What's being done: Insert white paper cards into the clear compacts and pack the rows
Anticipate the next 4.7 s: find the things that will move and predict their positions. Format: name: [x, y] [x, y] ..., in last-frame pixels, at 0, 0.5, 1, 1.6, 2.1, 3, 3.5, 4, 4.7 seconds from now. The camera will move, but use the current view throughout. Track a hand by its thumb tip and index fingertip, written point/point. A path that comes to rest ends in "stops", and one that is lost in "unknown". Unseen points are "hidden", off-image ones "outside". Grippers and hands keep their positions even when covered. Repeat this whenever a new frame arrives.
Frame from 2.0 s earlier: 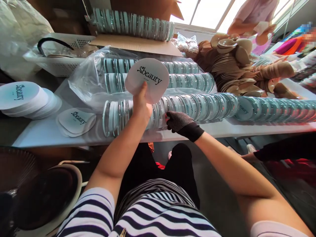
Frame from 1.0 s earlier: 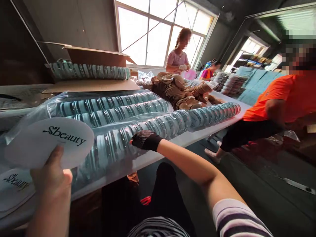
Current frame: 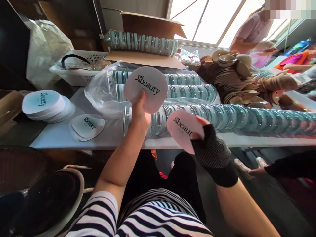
small stack of white Sbeauty cards: [146, 89] [148, 93] [147, 94] [149, 93] [148, 93] [150, 94] [153, 94] [124, 87] [111, 87]
white Sbeauty card: [184, 130] [177, 132] [166, 123] [165, 123] [161, 125] [158, 125] hidden hidden hidden
white Sbeauty card: hidden hidden hidden hidden hidden hidden hidden [168, 137] [155, 123]
left hand: [143, 91]/[139, 85] [145, 94]/[142, 89] [144, 93]/[142, 89] [145, 94]/[143, 90] [145, 93]/[142, 89] [149, 94]/[145, 89] [155, 98]/[151, 94] [122, 85]/[121, 80] [111, 91]/[109, 85]
right hand: [195, 130]/[199, 115] [183, 136]/[184, 119] [166, 120]/[169, 112] [168, 118]/[168, 120] [163, 123]/[162, 126] [158, 117]/[161, 123] [168, 106]/[171, 88] [175, 138]/[178, 122] [156, 123]/[158, 117]

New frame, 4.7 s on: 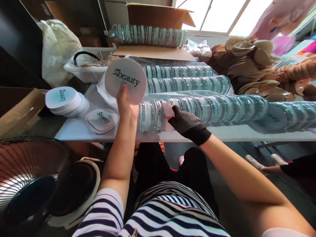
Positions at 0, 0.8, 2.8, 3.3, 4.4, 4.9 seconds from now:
small stack of white Sbeauty cards: [126, 80] hidden [138, 109] [138, 106] [102, 119] [103, 120]
white Sbeauty card: hidden hidden hidden hidden [184, 115] [179, 127]
right hand: [170, 116]/[170, 110] [168, 112]/[171, 111] [166, 117]/[175, 124] [157, 111]/[155, 91] [190, 120]/[194, 109] [186, 131]/[185, 116]

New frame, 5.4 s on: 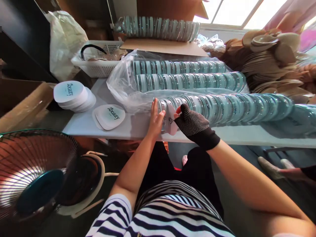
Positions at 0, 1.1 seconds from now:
row of clear compacts: [222, 110] [212, 110]
right hand: [174, 113]/[176, 111] [174, 133]/[174, 132]

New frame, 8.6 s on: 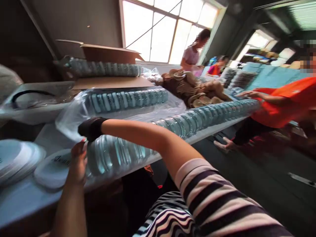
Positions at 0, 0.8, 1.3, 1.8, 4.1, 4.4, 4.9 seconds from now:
row of clear compacts: [126, 147] [142, 141] [151, 135] stops
left hand: [88, 147]/[84, 138] [99, 143]/[98, 132] [106, 144]/[106, 135] [106, 143]/[106, 135] [141, 145]/[138, 131] stops
right hand: [89, 135]/[90, 137] [109, 135]/[114, 133] [108, 134]/[110, 134] [110, 139]/[110, 138] [138, 126]/[135, 127] [142, 126]/[139, 126] [148, 155]/[146, 154]

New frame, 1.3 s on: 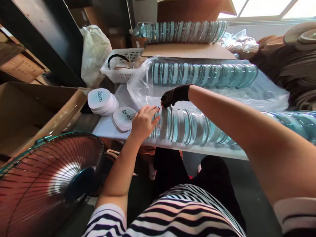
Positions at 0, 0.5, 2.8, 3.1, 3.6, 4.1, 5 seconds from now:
left hand: [159, 116]/[160, 108] [159, 115]/[160, 108] [191, 131]/[193, 116] stops
right hand: [161, 107]/[162, 108] [163, 113]/[162, 112] [194, 110]/[189, 110] [200, 111]/[195, 111] [194, 145]/[191, 142] [191, 148]/[186, 145] [205, 110]/[200, 108]

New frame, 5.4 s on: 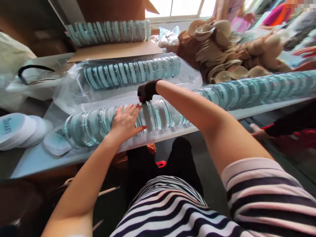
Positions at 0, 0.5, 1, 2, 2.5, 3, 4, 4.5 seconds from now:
left hand: [145, 125]/[142, 106] [144, 124]/[142, 105] [146, 124]/[143, 105] [158, 120]/[156, 103] [146, 121]/[145, 103] [162, 114]/[155, 99] [160, 116]/[157, 100] [175, 112]/[169, 97]
right hand: [142, 105]/[143, 104] [149, 117]/[145, 117] [155, 130]/[154, 128] [164, 127]/[162, 126] [205, 111]/[206, 102] [159, 97]/[154, 94] [168, 131]/[164, 130] [170, 94]/[164, 94]

